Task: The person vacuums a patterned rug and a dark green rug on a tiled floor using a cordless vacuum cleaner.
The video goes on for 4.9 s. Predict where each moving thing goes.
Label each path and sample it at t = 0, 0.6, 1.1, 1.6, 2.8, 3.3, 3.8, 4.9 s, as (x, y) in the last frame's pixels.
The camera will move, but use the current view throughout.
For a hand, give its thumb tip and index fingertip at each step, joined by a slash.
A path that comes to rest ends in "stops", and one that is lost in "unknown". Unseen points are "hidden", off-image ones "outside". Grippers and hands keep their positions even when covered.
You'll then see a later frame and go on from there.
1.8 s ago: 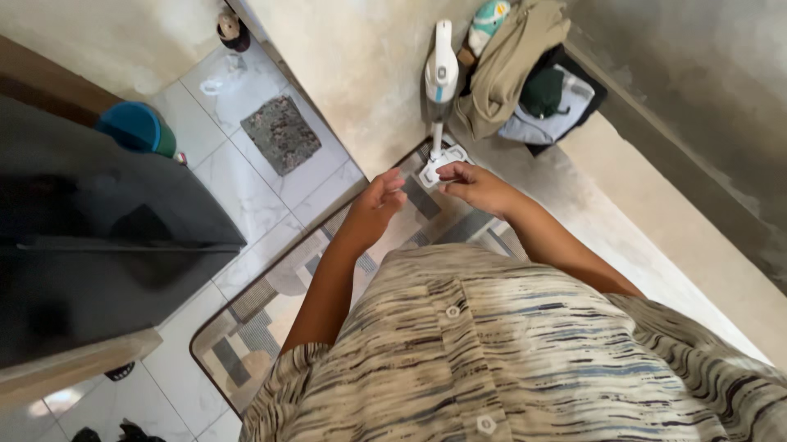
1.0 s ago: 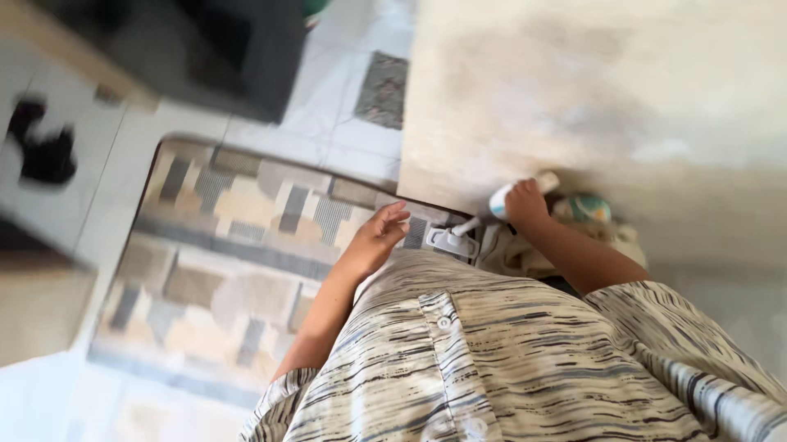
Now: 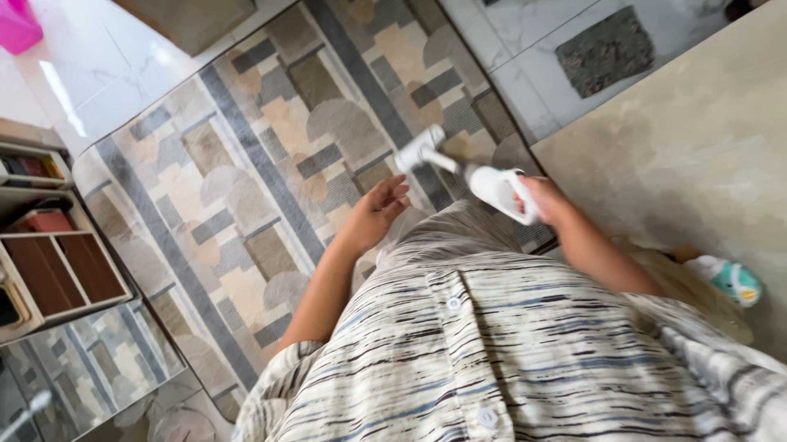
white cordless stick vacuum cleaner: (473, 176) (419, 181) (419, 157) (417, 127) outside outside outside (445, 26)
left hand: (406, 201)/(404, 177) (326, 229)/(326, 209) (331, 185)/(334, 166) (325, 119)/(328, 104) outside outside outside (366, 17)/(368, 10)
right hand: (517, 177)/(510, 187) (432, 205)/(432, 214) (446, 176)/(438, 190) (435, 166)/(439, 175) (391, 17)/(394, 22) outside outside (471, 73)/(476, 81)

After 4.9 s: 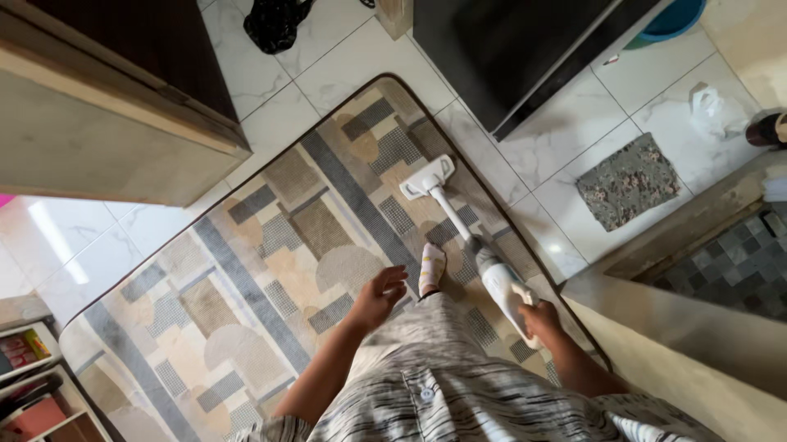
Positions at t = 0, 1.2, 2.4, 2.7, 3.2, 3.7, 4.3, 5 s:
white cordless stick vacuum cleaner: (484, 257) (429, 194) (363, 161) (361, 159) (433, 336) (391, 307) (315, 225) (311, 298)
left hand: (402, 287)/(402, 268) (390, 278)/(384, 256) (343, 306)/(336, 285) (342, 301)/(333, 281) (336, 400)/(329, 373) (329, 415)/(324, 388) (310, 339)/(305, 317) (356, 383)/(341, 358)
right hand: (516, 301)/(523, 312) (468, 241)/(474, 248) (390, 187)/(395, 192) (407, 196)/(413, 202) (485, 389)/(493, 394) (428, 352)/(435, 362) (350, 262)/(355, 268) (339, 333)/(345, 338)

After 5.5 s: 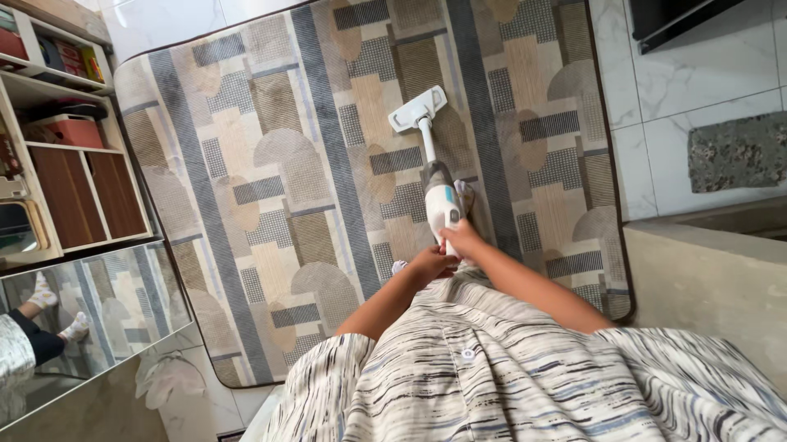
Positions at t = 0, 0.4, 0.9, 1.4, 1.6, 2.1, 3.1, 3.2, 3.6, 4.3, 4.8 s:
white cordless stick vacuum cleaner: (435, 176) (433, 156) (419, 95) (389, 40) (386, 26) (407, 138) (368, 94) (362, 78) (345, 44) (342, 187) (329, 202)
left hand: (460, 258)/(457, 256) (454, 239)/(445, 226) (416, 230)/(411, 221) (413, 209)/(408, 200) (408, 214)/(403, 205) (378, 260)/(374, 245) (347, 242)/(345, 231) (345, 229)/(345, 219) (334, 207)/(334, 198) (312, 130)/(332, 143) (295, 106)/(301, 122)
right hand: (438, 230)/(439, 232) (434, 200)/(438, 204) (438, 143)/(441, 147) (403, 81)/(405, 85) (401, 64)/(405, 68) (434, 179)/(436, 186) (388, 146)/(393, 148) (383, 130)/(388, 132) (364, 92)/(368, 93) (387, 292)/(392, 287) (381, 339)/(390, 315)

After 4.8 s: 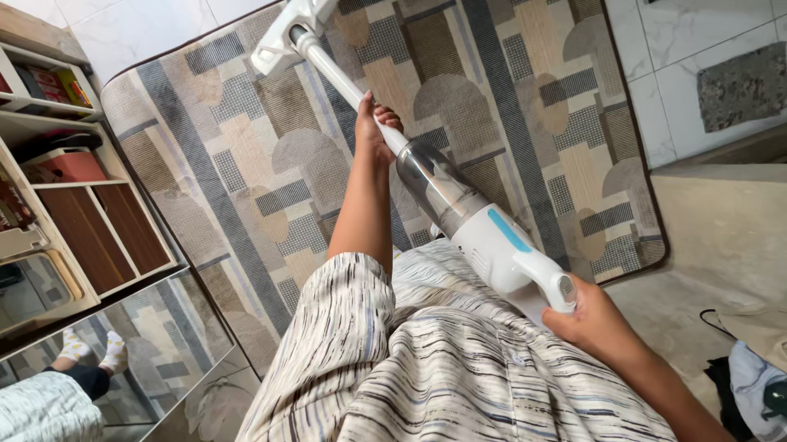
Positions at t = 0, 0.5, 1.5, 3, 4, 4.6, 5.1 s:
white cordless stick vacuum cleaner: (437, 187) (434, 188) (416, 161) (424, 226) (338, 146) (276, 59) (315, 188)
left hand: (365, 92)/(375, 108) (377, 107)/(385, 124) (382, 228)/(380, 219) (370, 265)/(371, 252) (340, 283)/(340, 270) (327, 245)/(324, 232) (325, 269)/(324, 253)
right hand: (543, 313)/(538, 289) (523, 301)/(522, 271) (437, 216)/(441, 212) (460, 276)/(464, 278) (374, 192)/(377, 195) (311, 100)/(315, 103) (344, 226)/(351, 234)

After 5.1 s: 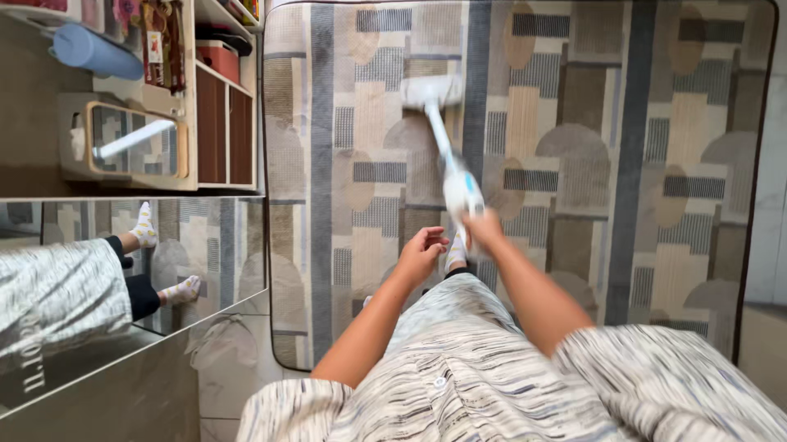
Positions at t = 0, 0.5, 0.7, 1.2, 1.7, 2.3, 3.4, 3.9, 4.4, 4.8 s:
white cordless stick vacuum cleaner: (454, 171) (449, 303) (436, 271) (411, 132) (381, 40) (343, 264) (283, 96) (265, 51) (349, 264) (400, 276)
left hand: (438, 249)/(441, 234) (387, 301)/(392, 287) (388, 303)/(394, 290) (381, 256)/(386, 243) (361, 226)/(362, 211) (304, 285)/(311, 269) (272, 264)/(278, 248) (243, 247)/(250, 231) (257, 264)/(275, 250) (307, 266)/(323, 260)
right hand: (463, 218)/(466, 229) (469, 369)/(473, 366) (449, 340)/(452, 341) (424, 187)/(426, 192) (392, 85)/(394, 89) (363, 322)/(369, 328) (299, 143)/(303, 151) (282, 97)/(286, 101) (328, 320)/(327, 326) (355, 322)/(351, 326)

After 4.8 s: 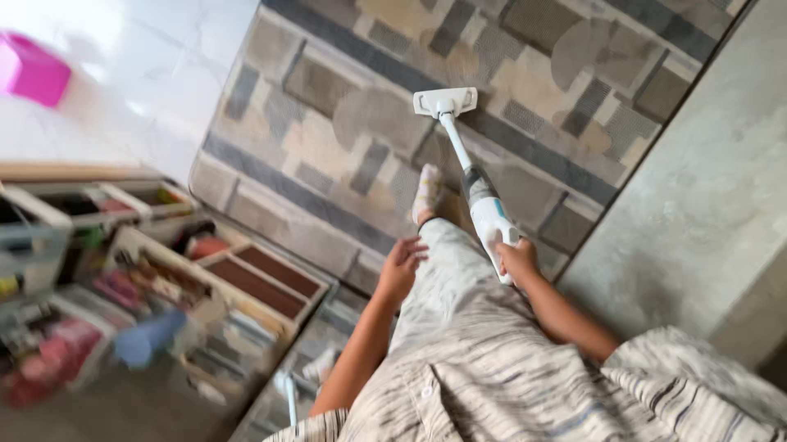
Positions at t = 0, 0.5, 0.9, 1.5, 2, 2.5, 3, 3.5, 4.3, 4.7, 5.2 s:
white cordless stick vacuum cleaner: (477, 185) (466, 34) outside outside outside outside outside outside outside outside outside
left hand: (420, 260)/(422, 243) (397, 127)/(404, 109) (358, 39)/(366, 30) outside outside outside outside outside outside outside outside
right hand: (497, 250)/(499, 256) (459, 91)/(459, 96) outside outside outside outside outside outside outside outside outside

